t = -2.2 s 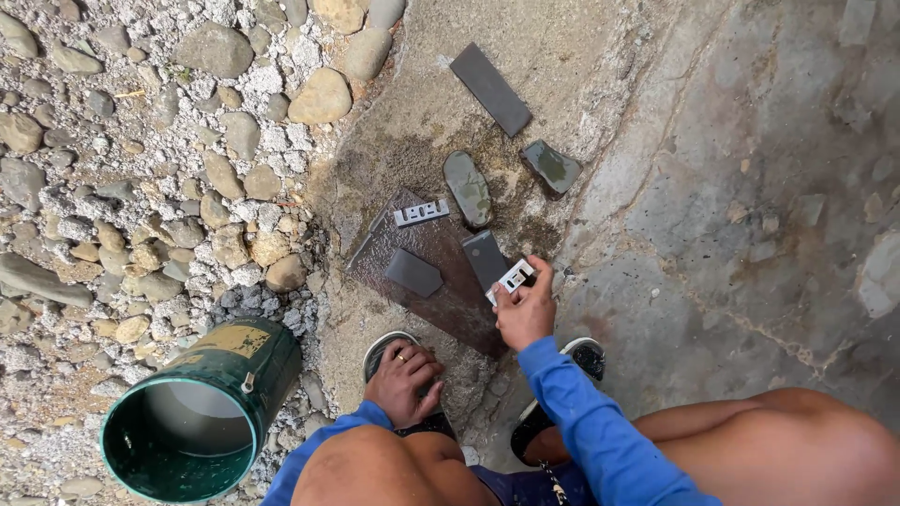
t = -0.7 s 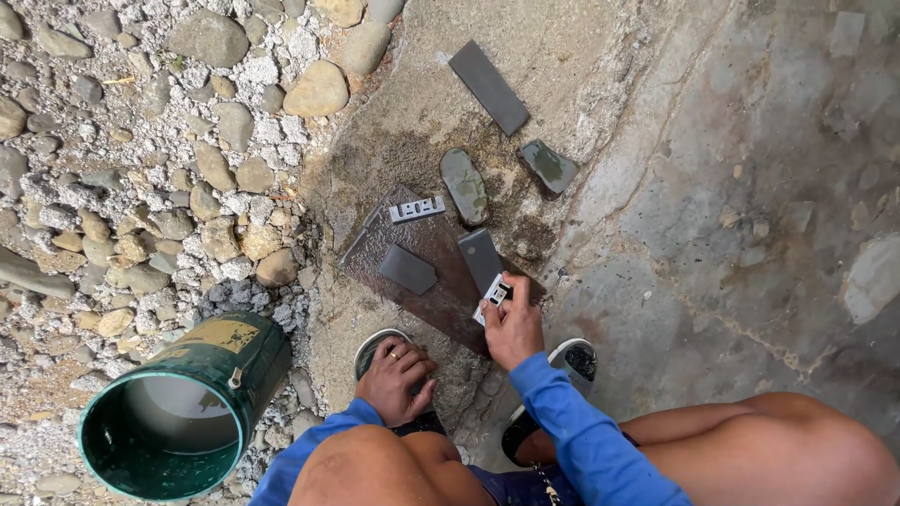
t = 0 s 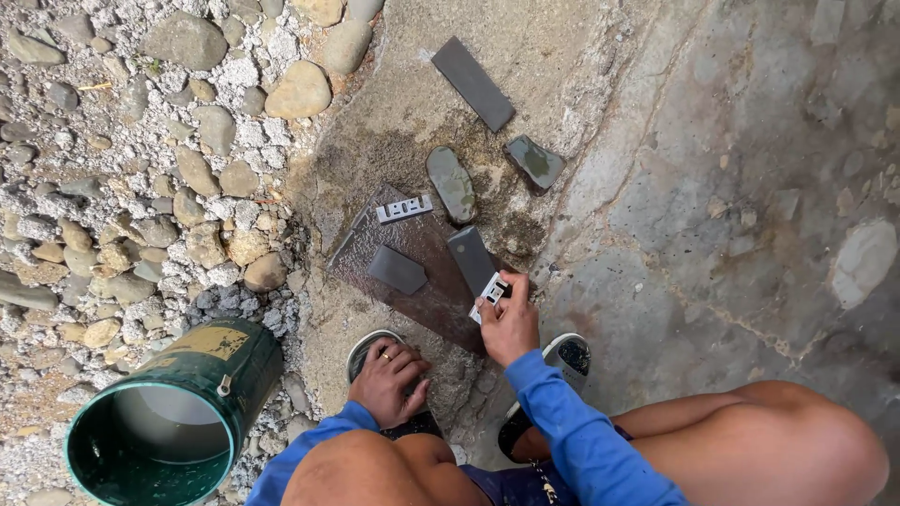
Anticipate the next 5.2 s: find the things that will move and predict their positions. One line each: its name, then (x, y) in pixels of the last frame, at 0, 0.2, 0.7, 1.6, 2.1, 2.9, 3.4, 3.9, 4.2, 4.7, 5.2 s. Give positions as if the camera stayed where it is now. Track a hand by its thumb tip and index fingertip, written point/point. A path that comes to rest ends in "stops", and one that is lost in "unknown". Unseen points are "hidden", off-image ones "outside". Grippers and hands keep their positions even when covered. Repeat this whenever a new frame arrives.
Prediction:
slotted metal planer blade: (489, 297) (495, 195) (489, 284) (486, 279) (484, 255) (494, 240) (491, 266) (487, 278) (486, 284) (483, 250) (490, 269)
left hand: (425, 382)/(427, 367) (429, 380)/(431, 366) (429, 376)/(428, 362) (426, 381)/(428, 367) (479, 294)/(468, 267) (478, 281)/(487, 256) (477, 310)/(482, 284) (466, 332)/(481, 295) (470, 331)/(484, 296) (472, 308)/(485, 271) (470, 324)/(483, 290)
right hand: (481, 292)/(504, 267) (485, 203)/(512, 181) (512, 315)/(492, 288) (465, 288)/(503, 252) (474, 261)/(504, 239) (488, 250)/(511, 249) (487, 272)/(506, 253) (482, 287)/(495, 261) (487, 292)/(497, 262) (483, 251)/(493, 221) (485, 277)/(501, 250)

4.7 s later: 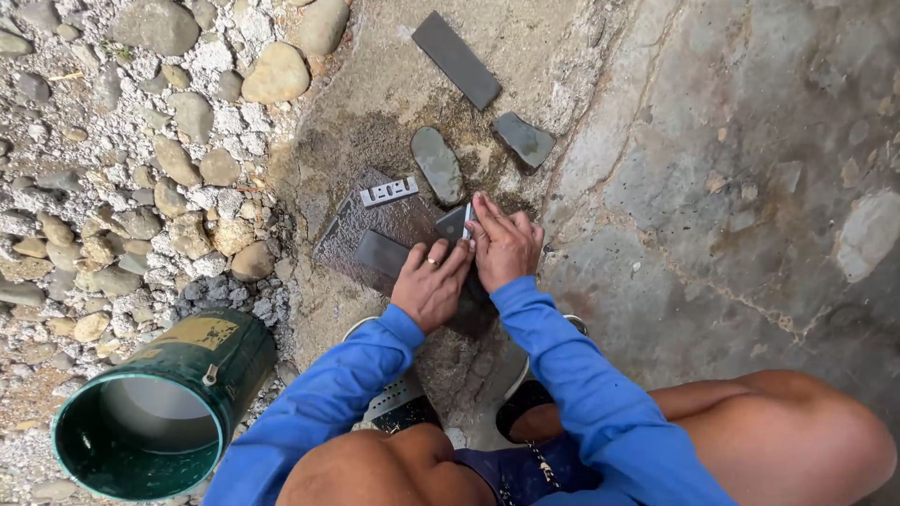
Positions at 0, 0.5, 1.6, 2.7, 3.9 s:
slotted metal planer blade: (468, 224) (476, 243) (476, 276) (498, 241) (503, 275)
left hand: (458, 284)/(471, 245) (456, 300)/(469, 264) (497, 323)/(475, 224) (450, 241)/(446, 206) (450, 245)/(446, 209)
right hand: (468, 224)/(478, 193) (470, 251)/(487, 223) (487, 285)/(473, 256) (487, 247)/(512, 220) (492, 277)/(524, 258)

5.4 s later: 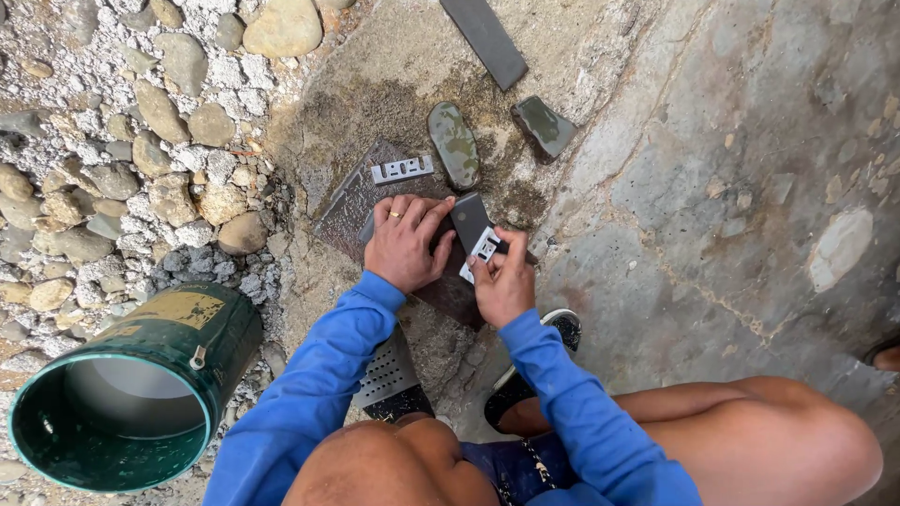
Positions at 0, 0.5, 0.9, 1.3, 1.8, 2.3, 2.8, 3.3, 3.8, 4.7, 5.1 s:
slotted metal planer blade: (481, 253) (481, 253) (485, 265) (491, 258) (489, 210) (499, 261) (494, 222) (497, 263) (490, 216) (490, 272) (475, 260)
left hand: (452, 236)/(453, 199) (446, 234)/(454, 198) (437, 235)/(451, 197) (436, 241)/(452, 199) stops
right hand: (473, 259)/(499, 233) (472, 259)/(498, 232) (478, 270)/(503, 244) (483, 260)/(514, 241) (478, 212)/(512, 193) (490, 265)/(525, 247) (479, 223)/(516, 208) (484, 265)/(520, 252) (476, 217)/(514, 202) (482, 275)/(515, 257) (471, 262)/(497, 240)

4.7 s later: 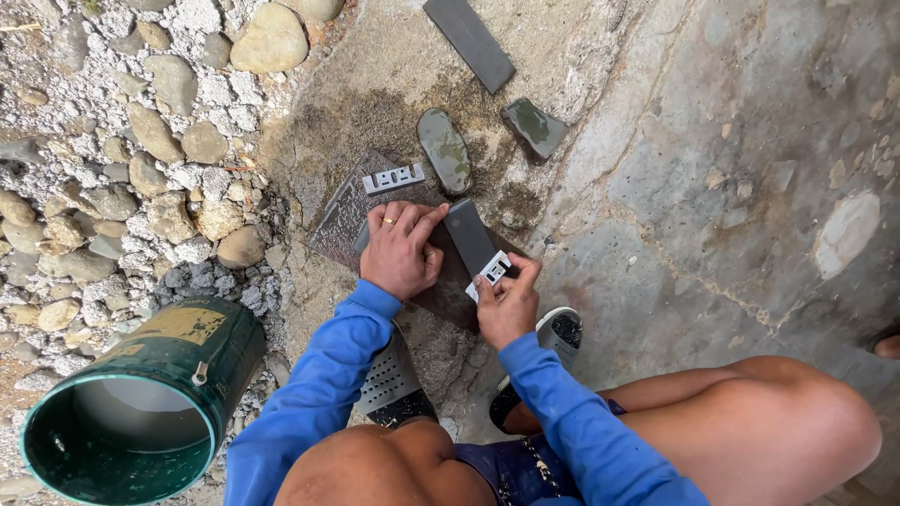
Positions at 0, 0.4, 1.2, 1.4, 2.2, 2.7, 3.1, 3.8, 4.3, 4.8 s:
slotted metal planer blade: (488, 275) (472, 264) (474, 235) (480, 233) (490, 237) (494, 259) (491, 244) (492, 259) (489, 216) (488, 234)
left hand: (428, 250)/(445, 206) (427, 249)/(443, 205) (428, 250)/(445, 205) (432, 252)/(444, 204) (476, 269)/(468, 253) (471, 288)/(472, 264) (469, 289)/(473, 265) (471, 297)/(474, 274) (469, 255)/(469, 237) (470, 271)/(472, 247)
right hand: (480, 279)/(512, 259) (468, 267)/(493, 243) (471, 243)/(495, 221) (472, 235)/(499, 212) (479, 239)/(506, 222) (481, 249)/(506, 235) (479, 244)/(507, 232) (481, 260)/(510, 248) (476, 221)/(504, 208) (481, 240)/(507, 227)

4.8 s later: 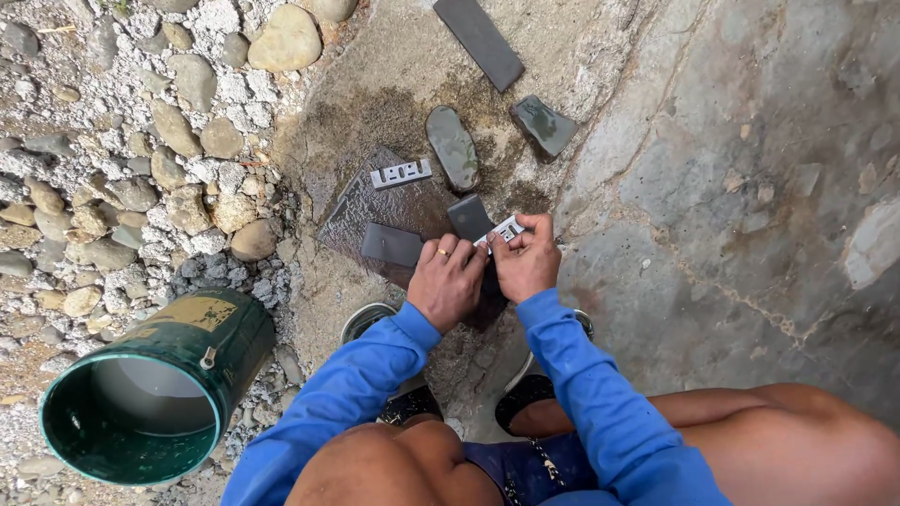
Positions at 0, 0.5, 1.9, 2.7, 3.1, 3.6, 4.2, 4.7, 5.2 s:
slotted metal planer blade: (499, 233) (502, 271) (488, 271) (483, 241) (485, 215) (497, 255) (495, 224) (495, 260) (485, 216)
left hand: (480, 270)/(482, 245) (478, 298)/(484, 274) (473, 301)/(473, 280) (473, 280)/(473, 259) (479, 265)/(476, 250) (479, 290)/(483, 271) (477, 257)/(475, 237) (479, 291)/(478, 266) (462, 255)/(468, 224)
right hand: (493, 239)/(520, 226) (494, 264)/(518, 252) (483, 261)/(500, 247) (481, 245)/(495, 232) (481, 221)/(497, 205) (493, 252)/(512, 243) (485, 223)/(507, 214) (486, 251)/(505, 243) (475, 212)/(494, 205)

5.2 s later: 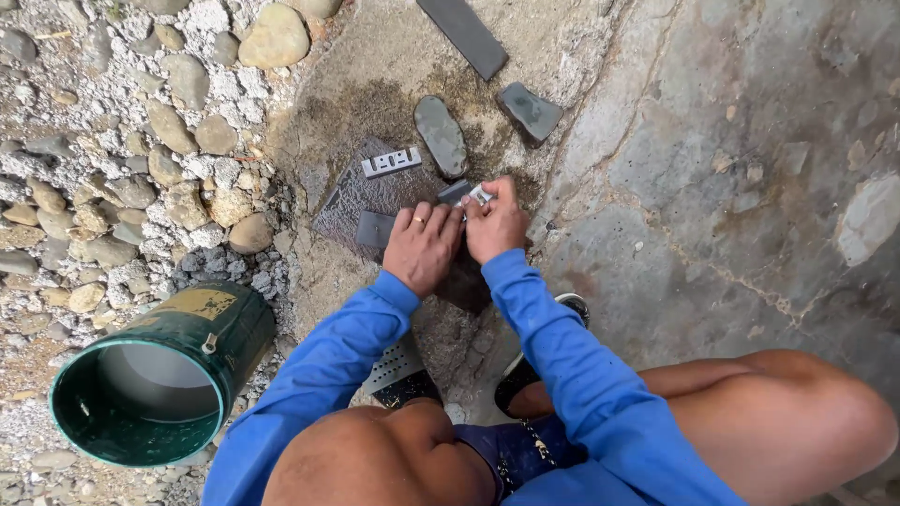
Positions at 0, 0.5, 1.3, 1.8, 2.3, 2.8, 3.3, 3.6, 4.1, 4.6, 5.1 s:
slotted metal planer blade: (475, 200) (473, 230) (469, 207) (472, 236) (476, 227) (480, 205) (488, 233) (471, 227) (450, 244) (460, 232) (460, 232)
left hand: (453, 237)/(458, 207) (451, 269)/(456, 240) (459, 245)/(456, 224) (459, 275)/(461, 249) (460, 261)/(466, 238) (460, 246)/(471, 213) (463, 267)/(478, 238) (479, 246)/(448, 193) (493, 300)/(463, 198) (486, 275)/(473, 186) (480, 269)/(470, 186)
right hand: (466, 197)/(485, 190) (468, 230)/(483, 221) (470, 202)/(479, 196) (474, 233)/(481, 227) (477, 220)/(485, 216) (483, 207)/(493, 203) (491, 223)/(502, 219) (479, 214)/(489, 203) (463, 216)/(425, 178) (482, 178)/(443, 169) (487, 228)/(432, 198)

